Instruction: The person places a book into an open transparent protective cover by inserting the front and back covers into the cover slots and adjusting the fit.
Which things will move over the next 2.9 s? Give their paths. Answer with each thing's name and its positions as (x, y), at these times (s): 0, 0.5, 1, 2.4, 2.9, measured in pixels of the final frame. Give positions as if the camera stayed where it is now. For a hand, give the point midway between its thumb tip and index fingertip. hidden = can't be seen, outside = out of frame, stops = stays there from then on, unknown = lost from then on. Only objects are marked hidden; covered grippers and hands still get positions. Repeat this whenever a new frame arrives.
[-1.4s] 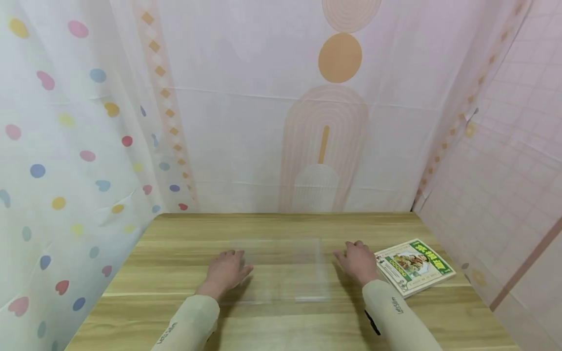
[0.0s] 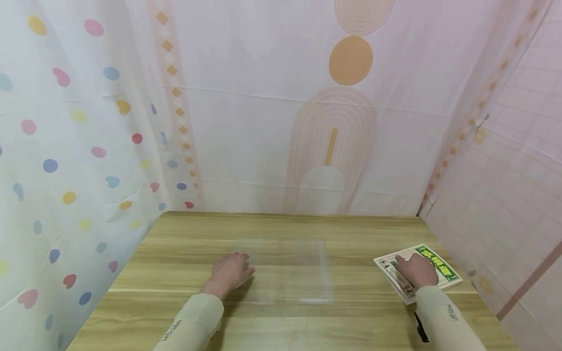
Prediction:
green and white paperback book: (417, 272) (417, 272) (417, 272) (418, 283) (418, 283)
right hand: (388, 263) (410, 269) (422, 279) (414, 272) (417, 272)

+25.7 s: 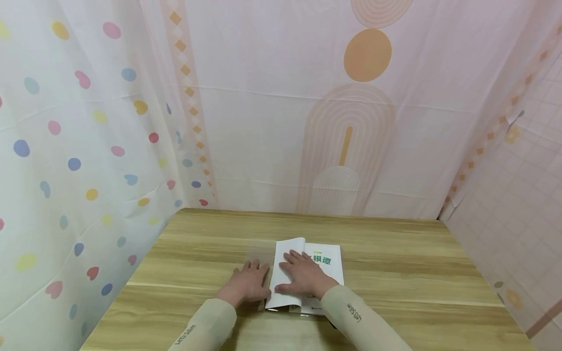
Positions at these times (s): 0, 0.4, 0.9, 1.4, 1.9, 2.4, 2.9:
right hand: (265, 274) (263, 274) (261, 273) (260, 271) (274, 266) stops

